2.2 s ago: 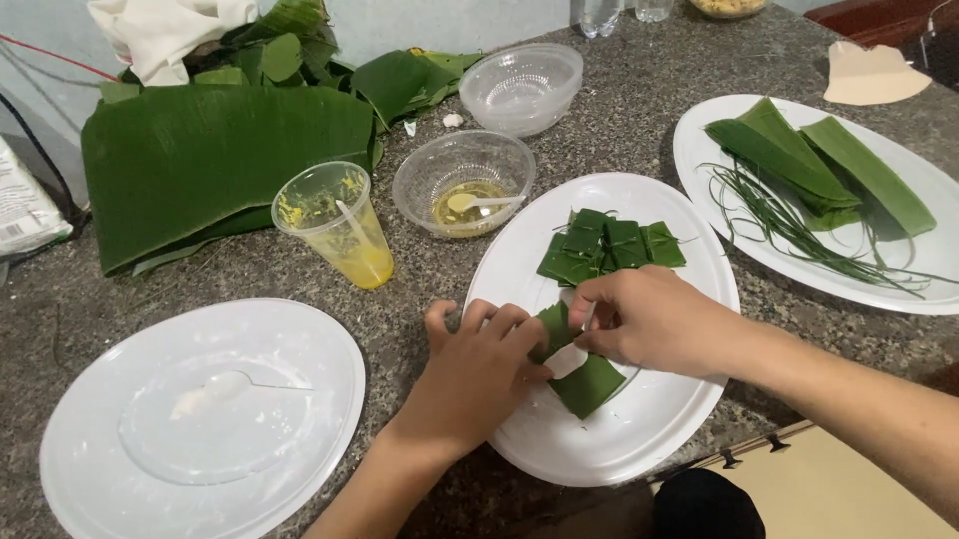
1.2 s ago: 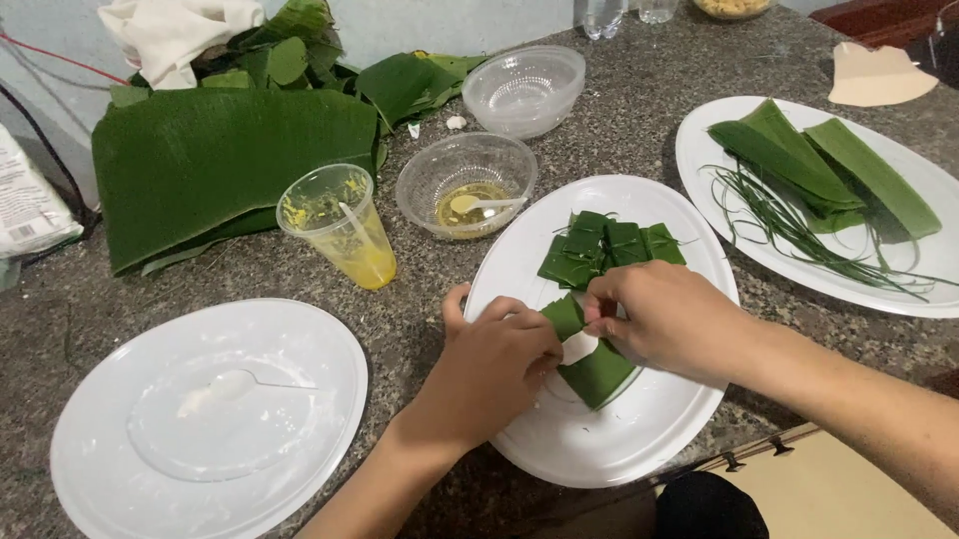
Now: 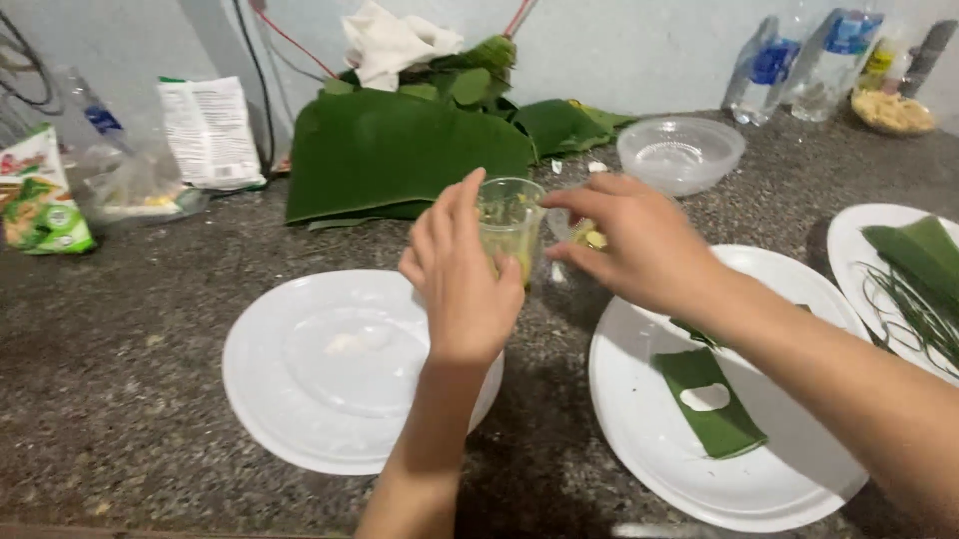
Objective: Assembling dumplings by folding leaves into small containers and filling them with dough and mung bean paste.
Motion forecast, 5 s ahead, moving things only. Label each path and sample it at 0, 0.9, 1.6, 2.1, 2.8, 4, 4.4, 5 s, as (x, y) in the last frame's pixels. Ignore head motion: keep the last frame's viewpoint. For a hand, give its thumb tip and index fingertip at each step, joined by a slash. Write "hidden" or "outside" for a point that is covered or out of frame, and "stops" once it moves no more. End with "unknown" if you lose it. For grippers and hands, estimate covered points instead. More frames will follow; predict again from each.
clear plastic cup of yellow paste: (508, 232) (546, 279) (550, 309) (559, 301) (558, 286) (540, 269) (520, 260) (520, 260)
white plastic spoon: hidden hidden hidden hidden (557, 280) (602, 220) (715, 233) (742, 317)
left hand: (502, 264)/(483, 178) (526, 337)/(550, 228) (551, 366)/(573, 252) (551, 369)/(564, 237) (581, 346)/(543, 246) (562, 315)/(524, 211) (583, 287)/(488, 170) (698, 420)/(711, 378)
right hand: (554, 253)/(545, 206) (555, 299)/(556, 291) (557, 296)/(550, 301) (552, 274)/(542, 269) (570, 262)/(557, 256) (645, 182)/(638, 175) (775, 184)/(767, 178) (762, 275)/(754, 279)

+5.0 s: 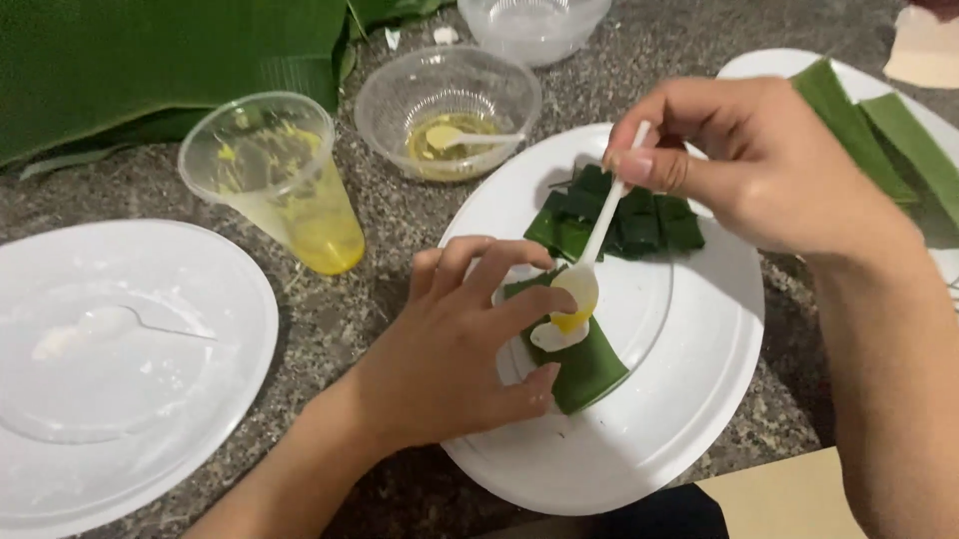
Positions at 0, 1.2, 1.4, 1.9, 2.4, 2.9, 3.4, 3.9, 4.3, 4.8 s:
small banana leaf wrapper: (569, 344) (569, 344) (569, 344) (569, 344) (569, 344) (569, 344) (569, 344) (569, 344) (569, 344) (528, 344)
white dough piece: (559, 334) (559, 334) (559, 334) (559, 334) (559, 334) (559, 334) (559, 334) (559, 334) (559, 334) (524, 342)
white plastic spoon: (602, 225) (601, 228) (599, 229) (603, 226) (611, 230) (623, 222) (620, 224) (459, 12) (323, 148) (323, 148)
left hand: (550, 372)/(561, 317) (540, 358)/(537, 318) (540, 361)/(547, 324) (548, 385)/(564, 335) (546, 358)/(552, 324) (529, 347)/(535, 324) (527, 343)/(533, 324) (508, 313)/(523, 287) (500, 317)/(510, 280) (481, 332)/(503, 289)
right hand: (617, 164)/(610, 172) (616, 167)/(615, 170) (611, 170)/(607, 177) (617, 160)/(615, 169) (631, 156)/(629, 164) (635, 155)/(632, 169) (636, 154)/(632, 162) outside (540, 243)/(565, 264) (542, 308)/(549, 312)

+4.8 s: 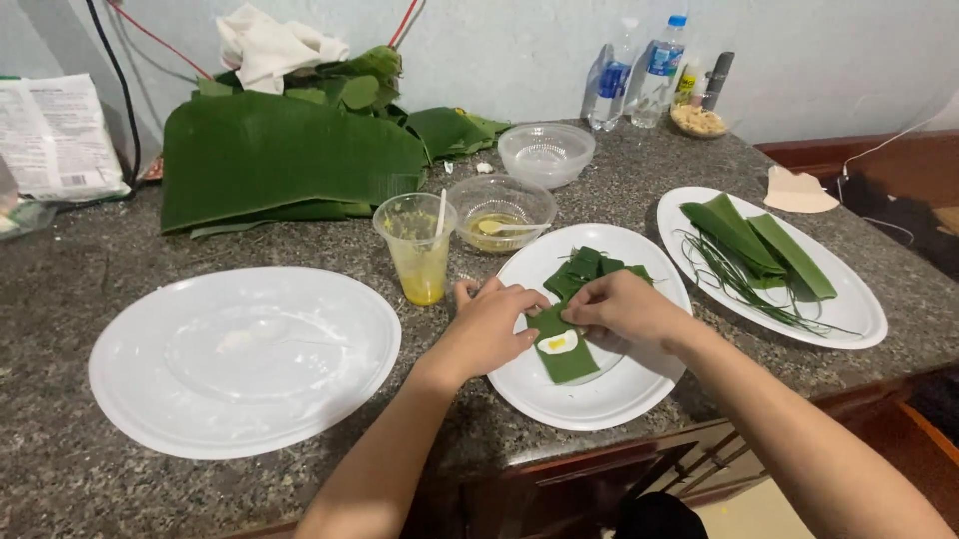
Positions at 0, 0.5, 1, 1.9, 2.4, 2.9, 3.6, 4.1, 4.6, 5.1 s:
small banana leaf wrapper: (560, 343) (550, 296) (549, 307) (550, 304) (560, 307) (557, 296) (553, 291) (559, 298) (539, 286) (540, 279)
white dough piece: (557, 343) (550, 296) hidden hidden hidden hidden hidden hidden hidden hidden
left hand: (533, 332)/(543, 310) (543, 303)/(539, 275) (540, 293)/(559, 284) (545, 296)/(548, 283) (538, 300)/(558, 285) (551, 307)/(551, 280) (553, 300)/(555, 291) (541, 310)/(550, 308) (538, 297)/(534, 303) (540, 289)/(543, 287)
right hand: (568, 321)/(570, 328) (574, 280)/(570, 273) (581, 297)/(562, 287) (571, 307)/(564, 283) (592, 311)/(573, 295) (587, 295)/(570, 283) (565, 285)/(571, 302) (569, 289)/(578, 308) (632, 235)/(633, 235) (633, 261)/(629, 256)

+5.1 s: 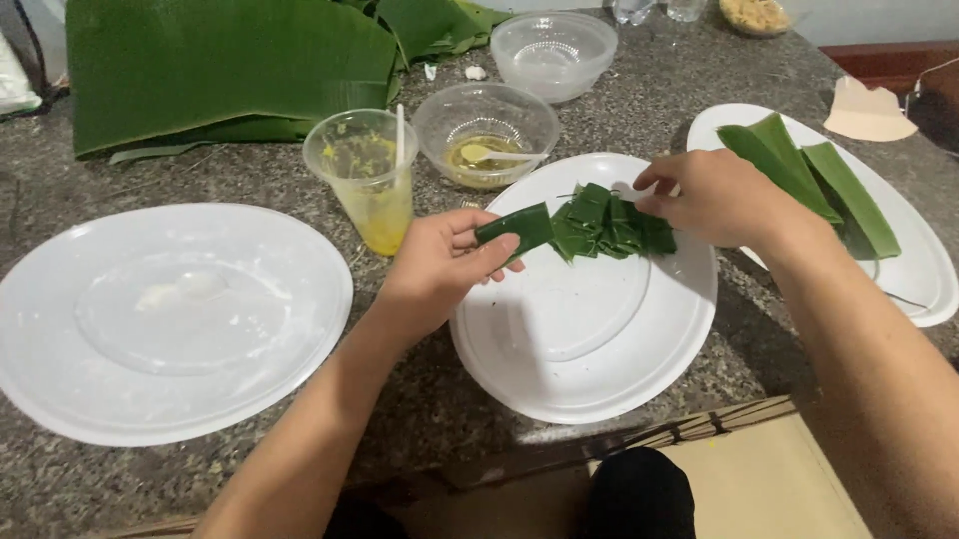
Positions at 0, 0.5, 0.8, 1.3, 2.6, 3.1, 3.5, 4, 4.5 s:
small banana leaf wrapper: (515, 229) (511, 224) (512, 225) (509, 222) (509, 220) (518, 227) (540, 239) (521, 211) (507, 208)
thin green leaf tie strip: hidden hidden hidden hidden hidden (840, 198) (698, 198) (552, 249) (545, 264)
left hand: (515, 241)/(522, 236) (510, 237)/(516, 231) (513, 238)/(519, 231) (504, 236)/(512, 233) (510, 233)/(510, 223) (520, 240)/(525, 230) (537, 250)/(547, 240) (508, 223)/(501, 200) (494, 218)/(501, 198)
right hand: (643, 201)/(639, 193) (666, 245)/(655, 210) (710, 200)/(714, 183) (565, 233)/(556, 219) (758, 220)/(768, 219) (808, 166)/(808, 151) (694, 190)/(686, 178) (524, 214)/(519, 205) (521, 224)/(509, 215)

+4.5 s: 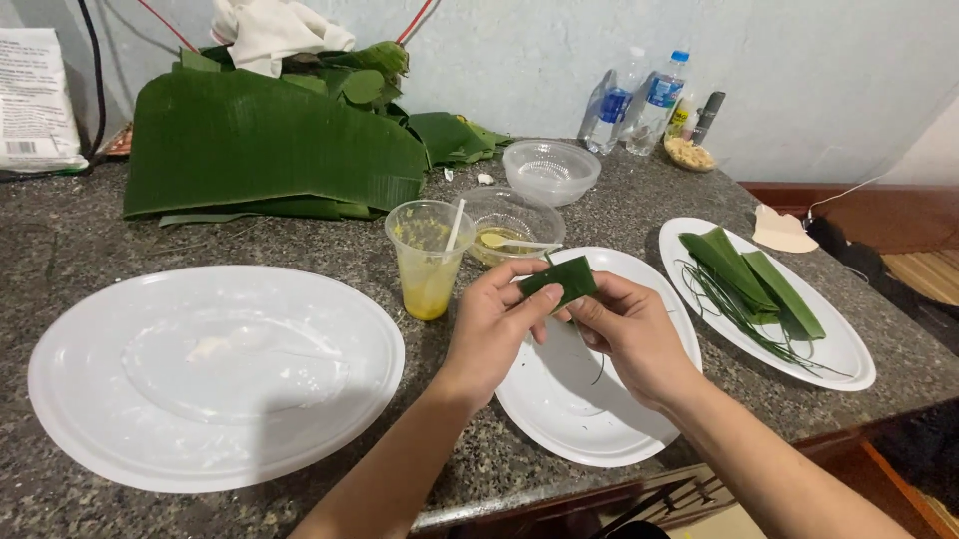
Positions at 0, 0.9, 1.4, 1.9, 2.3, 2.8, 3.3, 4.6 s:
small banana leaf wrapper: (557, 283) (582, 305) (551, 303) (587, 324) (551, 285) (560, 314) (567, 302) (581, 335)
thin green leaf tie strip: (584, 329) (611, 355) (573, 317) (586, 307) (548, 292) (570, 319) (578, 313) (582, 318)
left hand: (555, 289)/(554, 275) (578, 316)/(584, 296) (554, 318)/(552, 299) (585, 333)/(589, 315) (542, 292)/(541, 276) (562, 327)/(572, 305) (557, 299)/(560, 281) (574, 328)/(583, 325)
right hand: (565, 296)/(553, 290) (588, 325)/(590, 338) (599, 343)/(592, 345) (592, 304)/(587, 309) (564, 321)/(568, 309) (589, 300)/(587, 305) (612, 337)/(609, 343) (596, 301)/(592, 307)

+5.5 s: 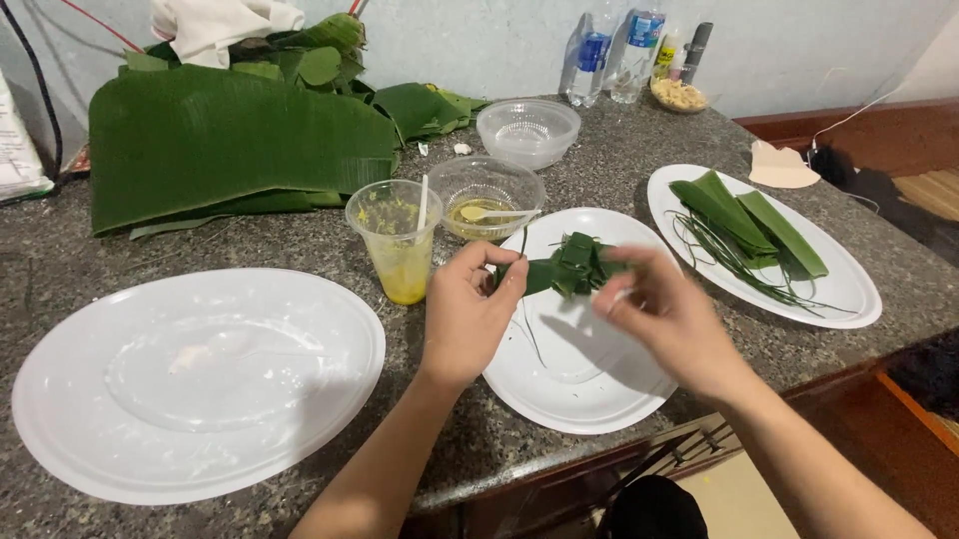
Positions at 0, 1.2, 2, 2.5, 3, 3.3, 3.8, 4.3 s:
small banana leaf wrapper: (529, 275) (548, 282) (535, 306) (510, 292) (527, 298) (539, 302) (543, 286) (551, 276)
thin green leaf tie strip: (524, 308) (556, 291) (548, 302) (563, 317) (574, 307) (574, 286) (550, 278) (551, 261)
left hand: (516, 267)/(518, 269) (537, 281)/(535, 302) (534, 298)/(541, 292) (525, 281)/(525, 282) (559, 296)/(566, 304) (563, 290)/(571, 284) (549, 276)/(542, 269) (544, 267)/(549, 252)
right hand: (592, 310)/(605, 258) (568, 278)/(586, 241) (554, 295)/(552, 286) (598, 302)/(609, 310) (578, 259)/(582, 281) (584, 257)/(582, 273) (557, 285)/(567, 281) (572, 272)/(561, 267)

